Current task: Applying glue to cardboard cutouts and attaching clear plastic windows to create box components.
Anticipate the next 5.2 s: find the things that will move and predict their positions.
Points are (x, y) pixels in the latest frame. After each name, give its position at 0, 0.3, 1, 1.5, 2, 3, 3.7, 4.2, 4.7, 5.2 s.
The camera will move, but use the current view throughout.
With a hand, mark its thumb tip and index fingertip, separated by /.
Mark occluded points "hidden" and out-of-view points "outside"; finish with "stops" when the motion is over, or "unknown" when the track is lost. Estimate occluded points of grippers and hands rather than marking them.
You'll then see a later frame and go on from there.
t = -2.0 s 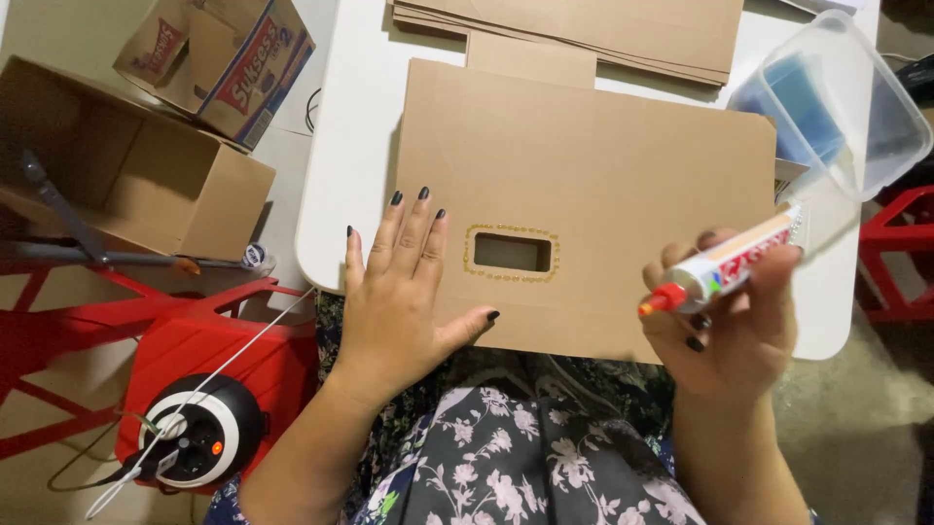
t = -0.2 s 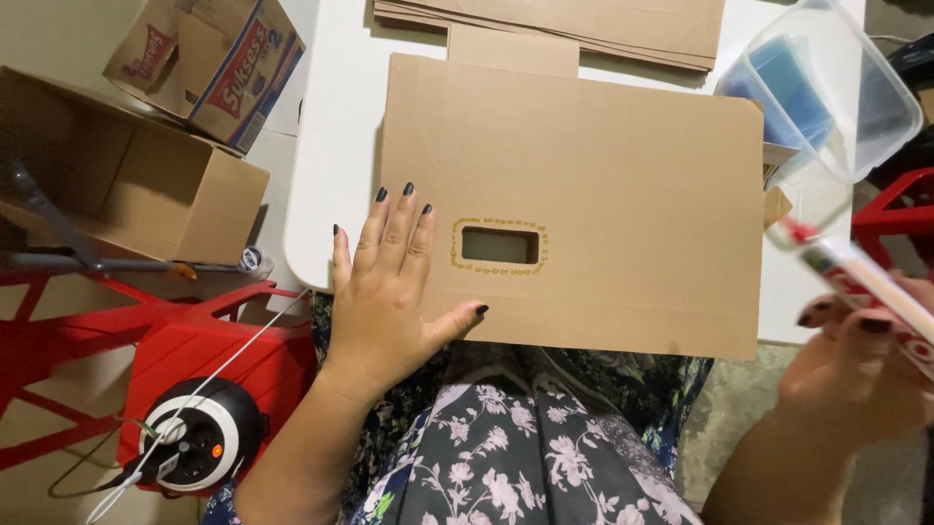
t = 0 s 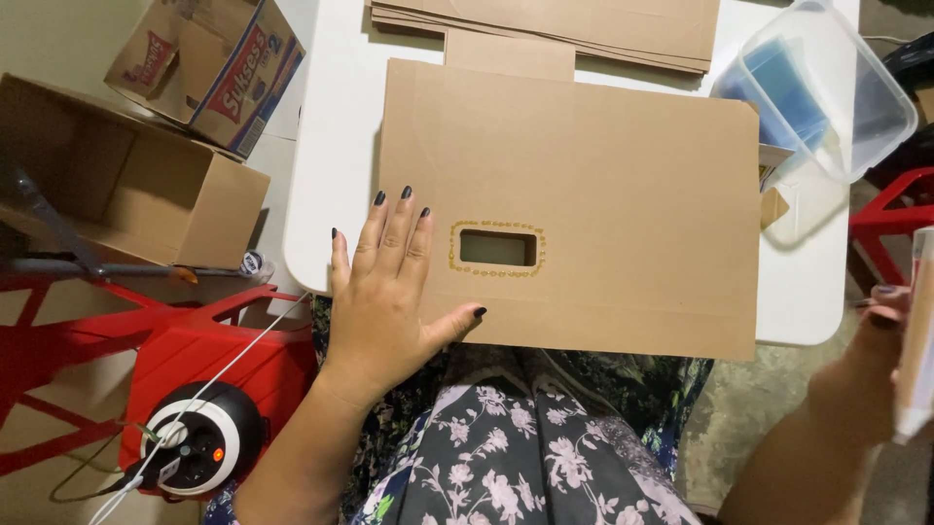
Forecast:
glue tube with red nozzle: (919, 332) (847, 283) (777, 264) (777, 250) stops
clear plastic window sheet: hidden hidden hidden hidden hidden (591, 231) (555, 255) (532, 239) (536, 233) (542, 247)
left hand: (479, 311)/(431, 214) (471, 311)/(430, 214) (465, 302)/(435, 214) (469, 299)/(441, 213) (480, 281)/(459, 197) (532, 221)/(536, 166) (521, 237)/(538, 222) (480, 222)/(488, 214) (478, 221)/(484, 212) (485, 234)/(493, 226)
right hand: (864, 317)/(901, 294) (817, 270)/(841, 266) (790, 271)/(774, 260) (820, 229)/(812, 210) (783, 101)/(827, 95) (646, 238)/(636, 203) (738, 159)/(721, 147) (803, 96)/(807, 98) (810, 83)/(825, 60) (629, 230)/(615, 199)

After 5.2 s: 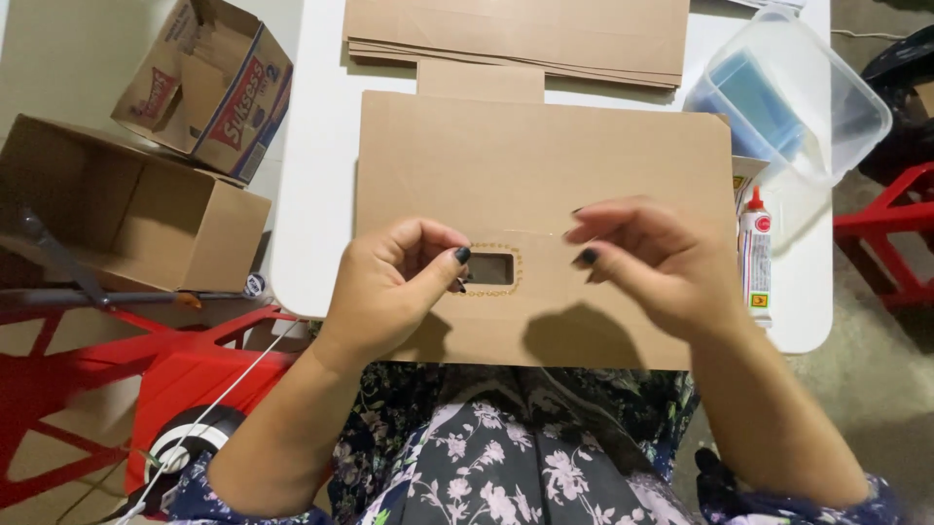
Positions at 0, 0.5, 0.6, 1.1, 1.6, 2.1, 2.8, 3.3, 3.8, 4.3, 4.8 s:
clear plastic window sheet: (514, 267) (484, 268) (482, 269) (482, 268) (481, 276) (474, 283) (473, 268) stops
left hand: (458, 257)/(465, 248) (438, 246)/(438, 242) (435, 249)/(434, 246) (434, 256)/(432, 258) (433, 260)/(437, 256) (425, 270)/(431, 266) (429, 249)/(422, 248) (430, 247)/(420, 245) stops
right hand: (598, 248)/(583, 218) (539, 259)/(537, 233) (538, 257)/(533, 239) (538, 252)/(532, 245) (549, 265)/(547, 248) (518, 275)/(513, 267) (515, 255)/(516, 247) (518, 247)/(514, 241) (521, 248)/(517, 240) (548, 258)/(532, 245) (507, 331)/(512, 284)

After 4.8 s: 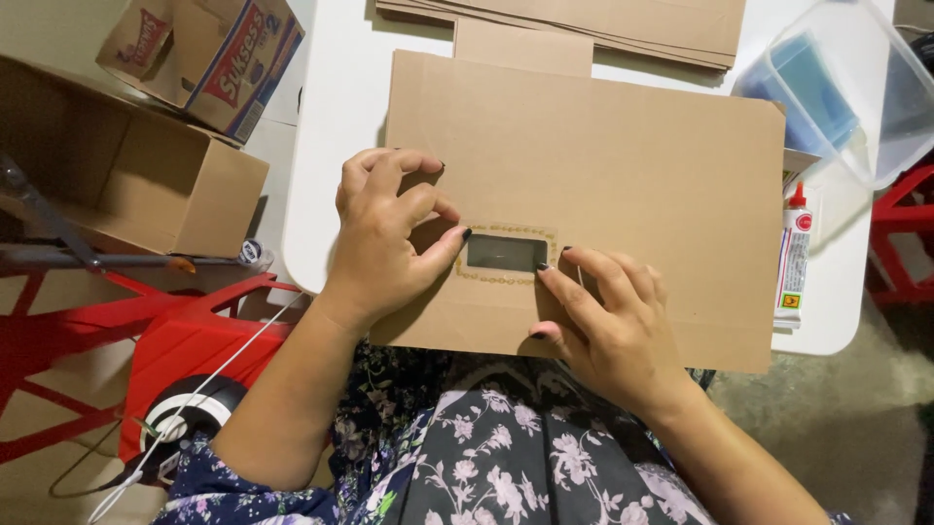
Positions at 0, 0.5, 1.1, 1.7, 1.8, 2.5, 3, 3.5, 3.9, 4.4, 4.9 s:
left hand: (461, 229)/(449, 222) (460, 230)/(448, 221) (461, 231)/(448, 223) (517, 356)/(508, 281) (519, 371)/(510, 286) (511, 354)/(508, 286) (518, 359)/(518, 285) (553, 345)/(527, 284) (536, 338)/(529, 286) (528, 362)/(527, 285) (523, 364)/(528, 285)
right hand: (538, 324)/(545, 274) (538, 324)/(544, 272) (538, 340)/(545, 286) (539, 339)/(546, 289) (540, 338)/(547, 289) (527, 345)/(529, 284) (540, 343)/(543, 285) (543, 340)/(553, 281) (539, 330)/(558, 256) (548, 349)/(555, 275) (547, 356)/(557, 284)

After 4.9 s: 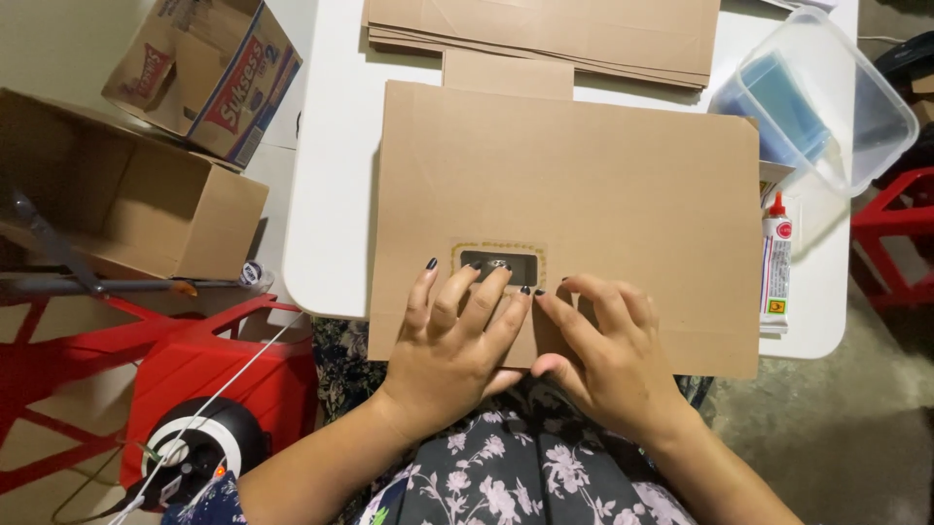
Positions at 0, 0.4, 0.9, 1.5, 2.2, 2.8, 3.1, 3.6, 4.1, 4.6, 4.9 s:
left hand: (518, 375)/(518, 297) (526, 368)/(519, 297) (525, 360)/(521, 297) (523, 373)/(519, 298) (545, 363)/(527, 252) (506, 343)/(489, 252) (490, 321)/(471, 250) (464, 231)/(442, 196) (474, 240)/(456, 182) (448, 241)/(452, 189) (435, 238)/(453, 192)
right hand: (538, 365)/(546, 295) (535, 322)/(546, 258) (536, 320)/(547, 259) (536, 316)/(547, 257) (528, 324)/(544, 258) stops

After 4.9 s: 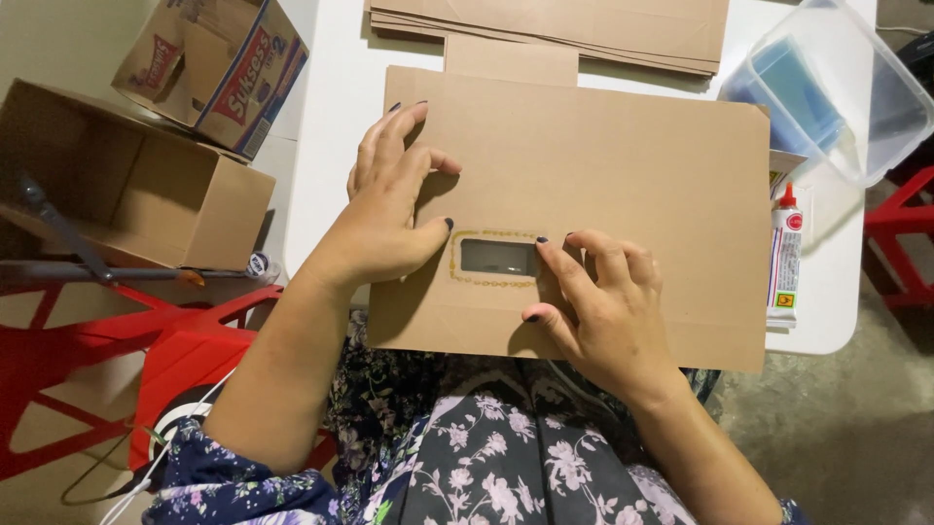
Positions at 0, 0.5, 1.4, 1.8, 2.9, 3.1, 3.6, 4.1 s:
left hand: (435, 225)/(454, 179) (456, 231)/(454, 179) (456, 229)/(454, 179) (457, 230)/(453, 180) (453, 230)/(452, 182) (441, 231)/(453, 184) (446, 241)/(441, 201) (445, 260)/(437, 212)
right hand: (528, 310)/(545, 247) (530, 310)/(547, 246) (539, 337)/(550, 281) (539, 337)/(550, 281) (522, 303)/(533, 238) stops

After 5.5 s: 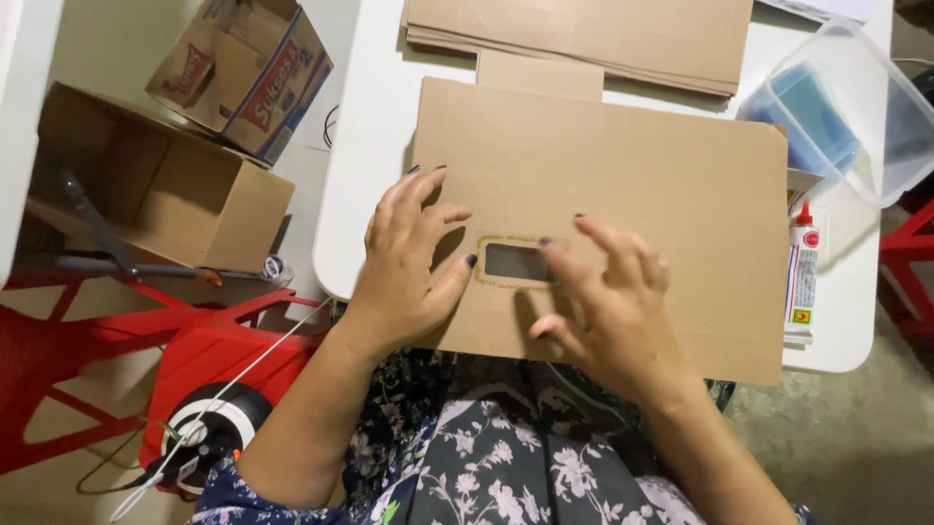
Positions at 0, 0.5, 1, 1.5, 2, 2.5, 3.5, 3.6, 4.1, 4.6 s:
left hand: (462, 260)/(465, 216) (472, 271)/(467, 221) (471, 272)/(469, 222) (473, 269)/(469, 219) (474, 270)/(470, 220) (473, 270)/(470, 220) (472, 268)/(469, 219) (471, 268)/(469, 220) (466, 267)/(471, 221) (540, 342)/(539, 295)
right hand: (535, 326)/(543, 252) (530, 357)/(529, 293) (517, 353)/(513, 288) (501, 356)/(500, 285) (526, 356)/(523, 288) (564, 353)/(554, 297) (506, 352)/(499, 284) (499, 351)/(493, 284) (572, 342)/(572, 295) (587, 317)/(575, 318)

